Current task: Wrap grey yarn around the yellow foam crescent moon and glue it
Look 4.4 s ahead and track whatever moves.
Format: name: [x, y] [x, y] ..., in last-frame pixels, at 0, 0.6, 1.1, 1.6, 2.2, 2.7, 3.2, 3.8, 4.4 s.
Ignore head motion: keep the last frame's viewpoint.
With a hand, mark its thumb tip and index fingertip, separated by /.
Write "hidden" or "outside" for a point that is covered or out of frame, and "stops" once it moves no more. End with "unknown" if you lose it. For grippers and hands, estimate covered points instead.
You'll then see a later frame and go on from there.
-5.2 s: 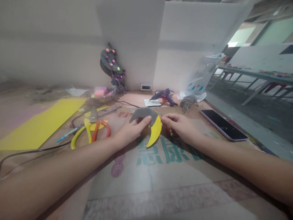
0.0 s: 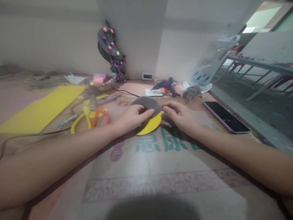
right hand: [163, 107]/[160, 111] [160, 113]/[161, 117] [164, 105]/[164, 110] [164, 106]/[164, 110] [163, 107]/[163, 111] [164, 107]/[163, 111] [165, 107]/[164, 110] [164, 107]/[163, 110] [164, 104]/[160, 110]

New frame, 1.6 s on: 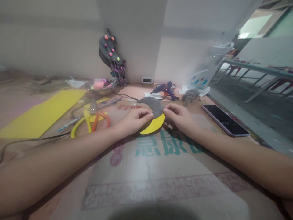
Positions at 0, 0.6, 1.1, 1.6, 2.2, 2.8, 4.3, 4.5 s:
yellow foam crescent partly wrapped in grey yarn: [157, 115] [157, 115] [157, 115] [158, 114] [157, 113] [154, 116] [148, 108] [148, 107]
left hand: [155, 115]/[152, 122] [156, 115]/[151, 122] [155, 113]/[149, 123] [157, 117]/[153, 123] [155, 115]/[150, 121] [155, 114]/[149, 120] [153, 110]/[154, 111] [150, 106]/[152, 104]
right hand: [163, 110]/[164, 114] [162, 111]/[162, 115] [163, 111]/[162, 114] [164, 110]/[163, 114] [163, 111]/[162, 114] [163, 108]/[159, 114] [156, 127]/[155, 122] [165, 116]/[163, 114]

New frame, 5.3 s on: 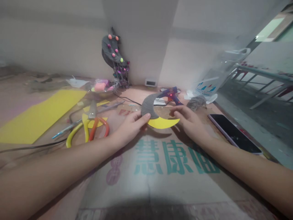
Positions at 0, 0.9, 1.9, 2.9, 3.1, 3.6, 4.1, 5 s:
yellow foam crescent partly wrapped in grey yarn: [151, 116] [155, 119] [157, 121] [153, 121] [154, 124] [157, 129] stops
small black thread snips: hidden hidden hidden [182, 129] [179, 134] [186, 136] [172, 149] [168, 132]
left hand: [152, 115]/[151, 122] [157, 120]/[158, 125] [154, 118]/[158, 126] [151, 113]/[159, 117] [152, 114]/[159, 120] [155, 120]/[155, 129] [156, 123]/[154, 133] [155, 124]/[154, 131]
right hand: [175, 113]/[171, 112] [170, 124]/[164, 124] unknown

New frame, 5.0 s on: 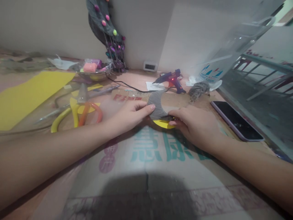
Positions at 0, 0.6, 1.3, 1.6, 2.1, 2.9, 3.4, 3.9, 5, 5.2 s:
right hand: [170, 121]/[169, 116] [169, 121]/[171, 118] [170, 121]/[171, 119] [171, 121]/[171, 115] [170, 121]/[172, 119] [170, 122]/[172, 122] [171, 121]/[172, 118] [169, 120]/[171, 119] stops

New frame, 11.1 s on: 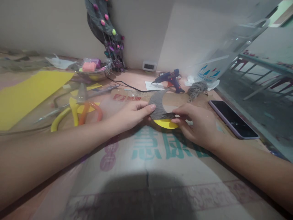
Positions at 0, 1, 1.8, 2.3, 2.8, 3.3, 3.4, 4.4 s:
yellow foam crescent partly wrapped in grey yarn: [158, 114] [161, 108] [160, 115] stops
small black thread snips: [172, 116] [185, 116] [182, 111] [175, 120] [168, 121] [167, 121] [167, 121] [170, 118]
right hand: [172, 118]/[173, 115] [180, 113]/[180, 118] [178, 114]/[179, 106] [173, 125]/[170, 112] [170, 121]/[167, 121] [170, 121]/[166, 120] [170, 121]/[166, 120] [172, 120]/[170, 118]

